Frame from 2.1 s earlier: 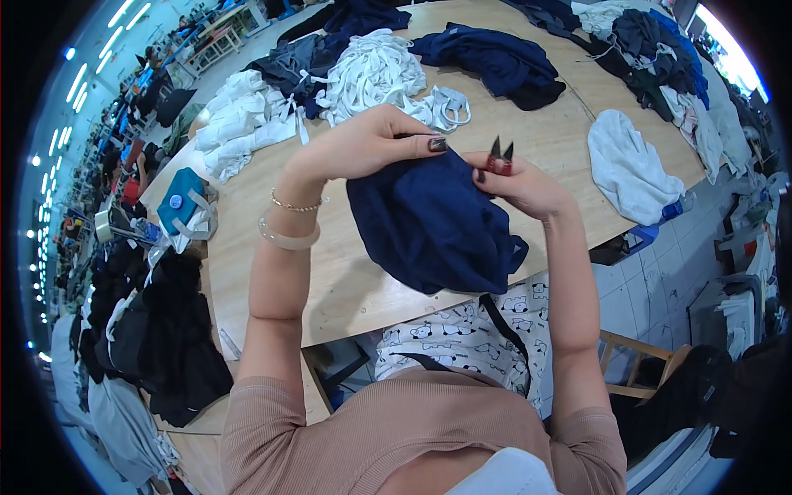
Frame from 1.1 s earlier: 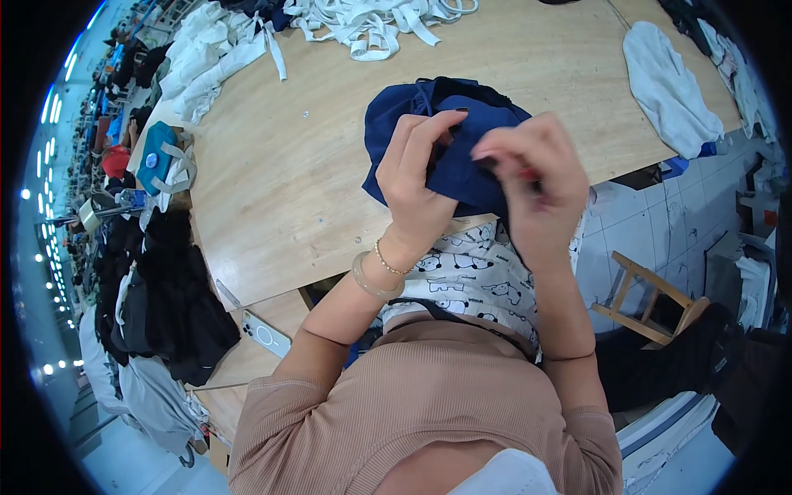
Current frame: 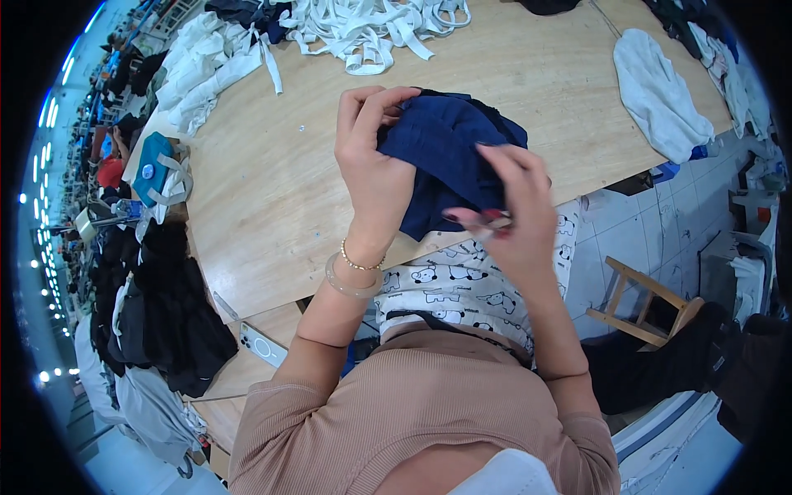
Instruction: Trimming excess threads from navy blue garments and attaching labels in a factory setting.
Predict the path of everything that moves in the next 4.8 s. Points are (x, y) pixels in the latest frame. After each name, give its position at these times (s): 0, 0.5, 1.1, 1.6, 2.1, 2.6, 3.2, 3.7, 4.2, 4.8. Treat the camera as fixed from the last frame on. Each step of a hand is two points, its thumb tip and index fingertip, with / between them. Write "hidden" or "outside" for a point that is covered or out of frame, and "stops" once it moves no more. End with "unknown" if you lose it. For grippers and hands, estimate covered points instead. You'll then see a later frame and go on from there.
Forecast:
navy blue shorts: (453, 155) (455, 155) (391, 39) (468, 49) (447, 54) (508, 121) (498, 129) (444, 113) (427, 111) (501, 163)
red-handled thread snips: (497, 222) (551, 115) hidden hidden outside outside outside (639, 82) (586, 114) (611, 109)
left hand: (427, 120)/(412, 94) (436, 80)/(420, 55) unknown
right hand: (478, 199)/(495, 157) (504, 106)/(501, 96) unknown

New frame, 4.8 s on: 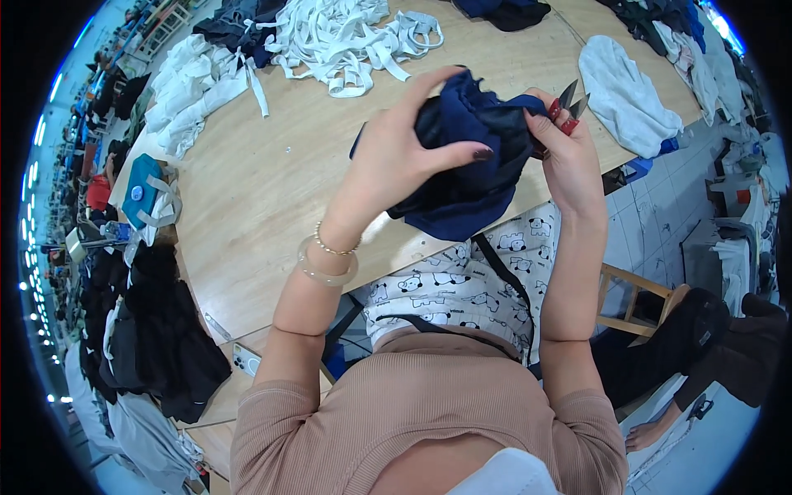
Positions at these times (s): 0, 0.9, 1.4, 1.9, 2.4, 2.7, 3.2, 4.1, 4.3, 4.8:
navy blue shorts: (470, 167) (427, 153) (416, 163) (405, 168) stops
red-handled thread snips: (567, 111) (533, 153) (480, 141) (406, 130) (414, 97) (412, 97) (452, 39) (365, 114) (359, 121) (376, 28)
white fabric strip: hidden hidden (397, 75) (382, 108) (385, 85) (387, 84) (420, 51) (357, 85) (353, 84) (348, 101)
left hand: (475, 146)/(459, 84) (366, 154)/(371, 139) (392, 184)/(391, 172) (349, 67)/(360, 54) outside (378, 47)/(359, 49) (387, 43)/(369, 48) (349, 29)/(351, 26) (350, 28)/(357, 22) (339, 42)/(352, 26)
right hand: (524, 114)/(513, 103) (524, 168)/(511, 159) (405, 70)/(412, 66) (402, 149)/(410, 148) (413, 123)/(418, 123) (410, 123)/(414, 122) (452, 66)/(454, 65) (375, 143)/(380, 139) (365, 149)/(373, 148) (379, 32)/(377, 47)

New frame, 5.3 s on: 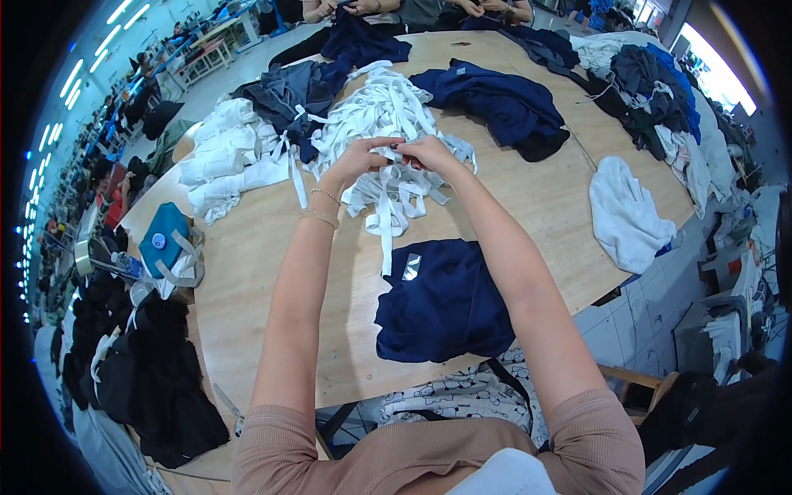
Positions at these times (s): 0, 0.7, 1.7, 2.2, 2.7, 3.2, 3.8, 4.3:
navy blue shorts: (443, 301) (443, 301) (443, 301) (448, 311) (479, 310) (486, 313) (490, 336) (504, 339)
red-handled thread snips: (411, 160) (412, 162) (478, 182) (510, 193) stops
white fabric strip: (386, 217) (386, 220) (524, 214) (489, 309) (577, 260) (579, 281) (649, 232) (541, 272)
left hand: (384, 165)/(402, 145) (385, 171)/(406, 145) (491, 197)/(495, 167) (414, 296)/(414, 294) (469, 259)/(481, 240) (510, 207)/(528, 188) (531, 312)/(561, 259) (525, 317)/(551, 235)
right hand: (396, 150)/(402, 163) (397, 155)/(404, 167) (520, 232)/(493, 233) (463, 331)/(464, 315) (551, 256)/(543, 257) (523, 281)/(535, 253) (596, 236)/(589, 225) (536, 293)/(539, 273)

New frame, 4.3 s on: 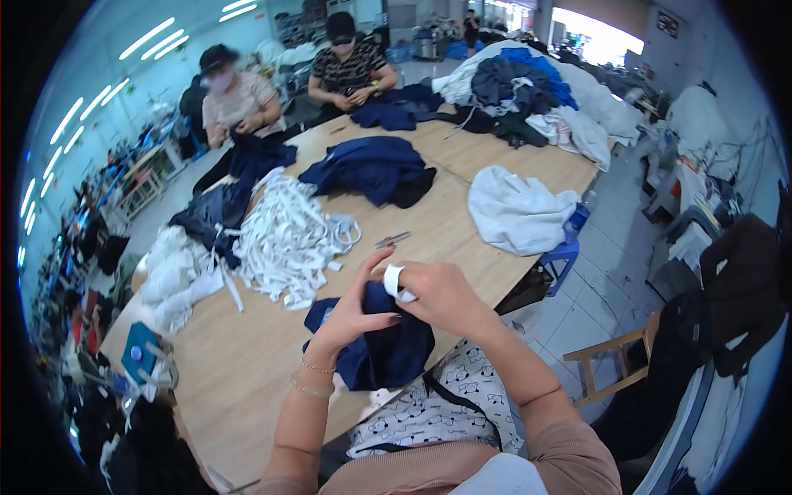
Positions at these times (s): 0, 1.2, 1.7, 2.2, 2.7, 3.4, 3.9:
navy blue shorts: (377, 340) (372, 356) (355, 339) (351, 346) stops
white fabric strip: (395, 281) (372, 309) (389, 343) (400, 314) (400, 317) (403, 323) (396, 298)
left hand: (398, 320)/(395, 251) (423, 344)/(414, 305) (385, 305)/(384, 302) (386, 314)/(381, 308) (408, 351)/(409, 335) (378, 327)/(379, 319) (399, 338)/(387, 312)
right hand: (398, 299)/(393, 282) (392, 323)/(389, 316) (399, 352)/(378, 337) (408, 312)/(403, 315) (410, 308)/(395, 321) (404, 307)/(396, 311) (406, 301)/(403, 297)

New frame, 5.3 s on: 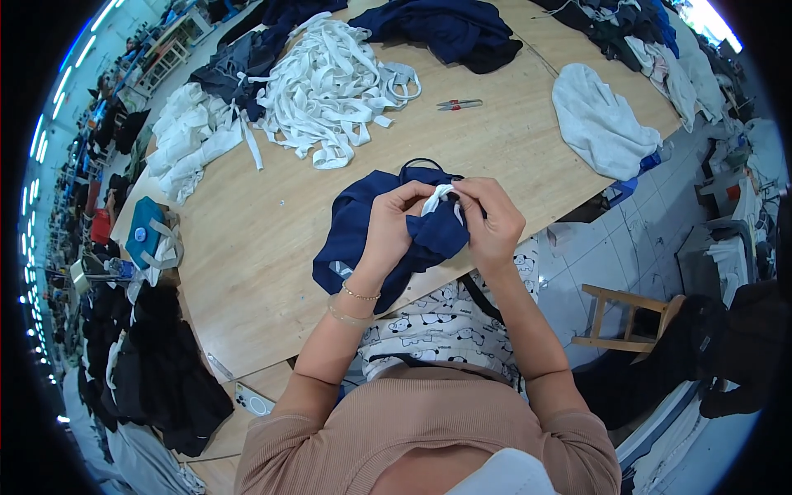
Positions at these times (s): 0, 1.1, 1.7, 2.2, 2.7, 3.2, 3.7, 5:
navy blue shorts: (384, 235) (394, 231) (385, 229) (390, 229) (382, 229) (387, 233) (400, 225) (398, 225)
white fabric strip: (439, 197) (453, 256) (441, 187) (431, 180) (428, 196) (406, 215) (430, 237) (403, 260)
left hand: (435, 200)/(442, 194) (420, 245)/(425, 246) (427, 207)/(433, 211) (417, 199)/(420, 202) (418, 212)/(424, 218) (391, 215)/(390, 218) (416, 243)/(424, 228) (400, 267)/(402, 263)
right hand: (461, 191)/(462, 182) (499, 207)/(499, 219) (444, 243)/(459, 219) (452, 261)/(453, 263) (431, 239)/(423, 231) (430, 231)/(425, 229) (420, 247)/(420, 247) (411, 270)/(411, 260)

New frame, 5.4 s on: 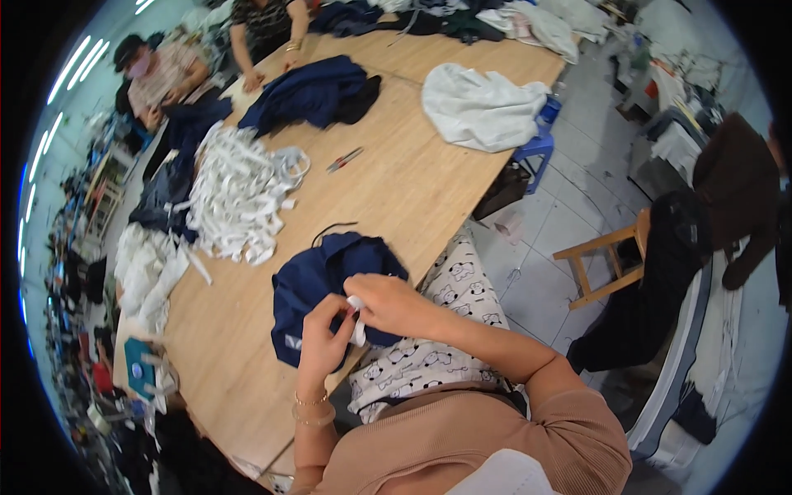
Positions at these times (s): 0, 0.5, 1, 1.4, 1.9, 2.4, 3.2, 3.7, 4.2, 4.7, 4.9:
navy blue shorts: (332, 291) (319, 301) (321, 317) (286, 331) (137, 165) (164, 226) stops
white fabric strip: (356, 318) (365, 321) (358, 305) (226, 263) (206, 261) (198, 260) stops
navy blue shorts: (309, 94) (309, 94) (309, 94) (309, 94) (309, 94) (309, 94) (309, 94) (300, 73) (258, 39) (290, 166) (293, 206)
left hand: (352, 317)/(350, 312) (356, 317)/(351, 312) (340, 337)/(338, 334) (217, 265)/(223, 271) (71, 151)/(76, 148) (218, 261)/(208, 263) (219, 265)/(205, 270) (219, 270)/(207, 276) (208, 272)/(193, 279) (248, 212)/(204, 168) (250, 186)/(202, 147)
right hand: (362, 308)/(360, 297) (369, 310)/(374, 306) (412, 254)/(402, 254) (379, 243)/(374, 244) (390, 231)/(394, 236) (380, 247)/(383, 249) (305, 149)/(302, 145) (314, 98)/(315, 93) outside (179, 24)/(153, 21) (185, 44)/(161, 35)

